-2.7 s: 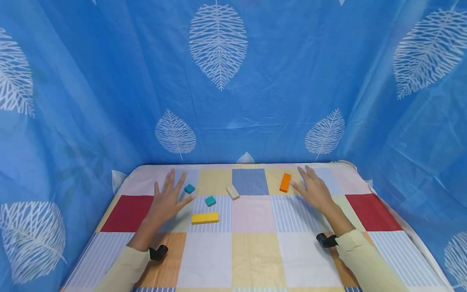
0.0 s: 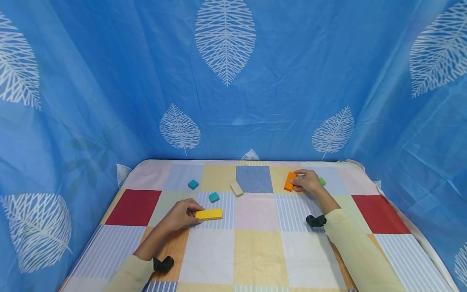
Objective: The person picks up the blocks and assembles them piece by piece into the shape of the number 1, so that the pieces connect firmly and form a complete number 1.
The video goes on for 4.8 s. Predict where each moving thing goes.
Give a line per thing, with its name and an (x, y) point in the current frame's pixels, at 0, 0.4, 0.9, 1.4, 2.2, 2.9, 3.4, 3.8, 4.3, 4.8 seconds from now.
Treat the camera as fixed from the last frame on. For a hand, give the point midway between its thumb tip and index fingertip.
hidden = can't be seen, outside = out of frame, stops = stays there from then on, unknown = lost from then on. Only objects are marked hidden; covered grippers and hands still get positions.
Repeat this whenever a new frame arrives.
yellow rectangular block: (209, 214) (215, 218) (224, 224) (231, 228) (245, 231) (253, 234) stops
orange rectangular block: (290, 182) (289, 183) (287, 187) (285, 189) (278, 196) (269, 203) (265, 206) (262, 207) (261, 209) (259, 210)
left hand: (204, 217) (210, 220) (219, 226) (226, 230) (241, 233) (248, 237) (248, 236) (248, 236) (248, 232) (244, 235)
right hand: (295, 178) (294, 178) (291, 182) (290, 184) (282, 191) (272, 198) (268, 201) (265, 202) (263, 204) (261, 205)

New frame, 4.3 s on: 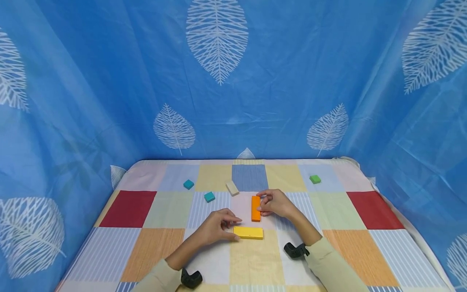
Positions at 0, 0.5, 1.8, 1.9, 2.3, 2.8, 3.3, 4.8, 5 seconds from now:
orange rectangular block: (256, 208) (254, 209) (248, 215) stops
right hand: (259, 203) (257, 204) (250, 209) (250, 209) (250, 209) (250, 209) (250, 206) (237, 185) (235, 186)

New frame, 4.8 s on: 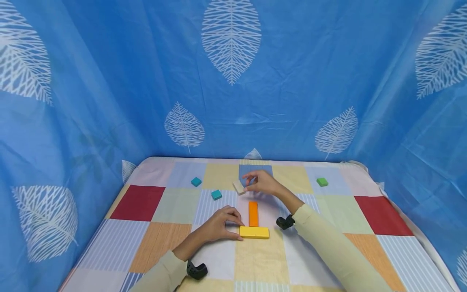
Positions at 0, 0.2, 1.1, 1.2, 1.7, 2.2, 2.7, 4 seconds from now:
beige wooden block: (239, 187) (239, 187) (239, 187) (238, 187) (239, 188) (242, 188) (248, 190) (258, 193)
right hand: (245, 185) (243, 185) (240, 187) (239, 188) (240, 188) (243, 189) (249, 192) (259, 193)

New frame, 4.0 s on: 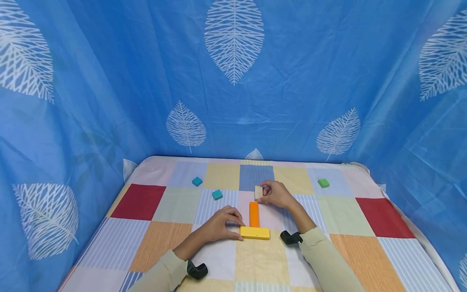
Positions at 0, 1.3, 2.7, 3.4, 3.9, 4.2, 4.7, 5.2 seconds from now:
right hand: (260, 194) (259, 192) (257, 194) (257, 194) (258, 193) (262, 188) (277, 176) (294, 169)

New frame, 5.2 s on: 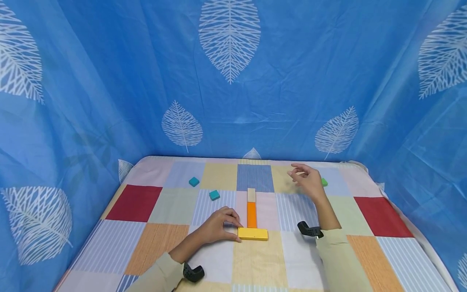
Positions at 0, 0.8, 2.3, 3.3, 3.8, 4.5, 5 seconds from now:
small green block: (323, 182) (323, 182) (323, 182) (322, 182) (322, 182) (320, 179) (308, 174)
right hand: (292, 168) (318, 169) (328, 181) (325, 183) (324, 183) (323, 180) (311, 175)

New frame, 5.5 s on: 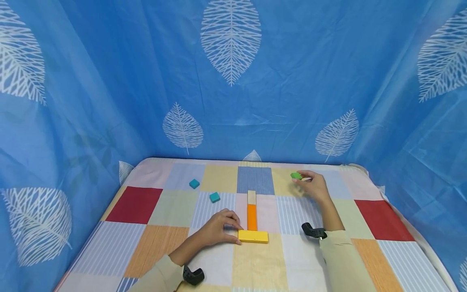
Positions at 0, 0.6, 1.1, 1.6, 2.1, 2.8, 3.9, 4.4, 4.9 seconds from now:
small green block: (296, 176) (282, 178) (274, 181) (264, 183) (260, 179) (254, 182) (253, 183) stops
right hand: (298, 176) (284, 179) (274, 181) (264, 184) (261, 180) (255, 184) stops

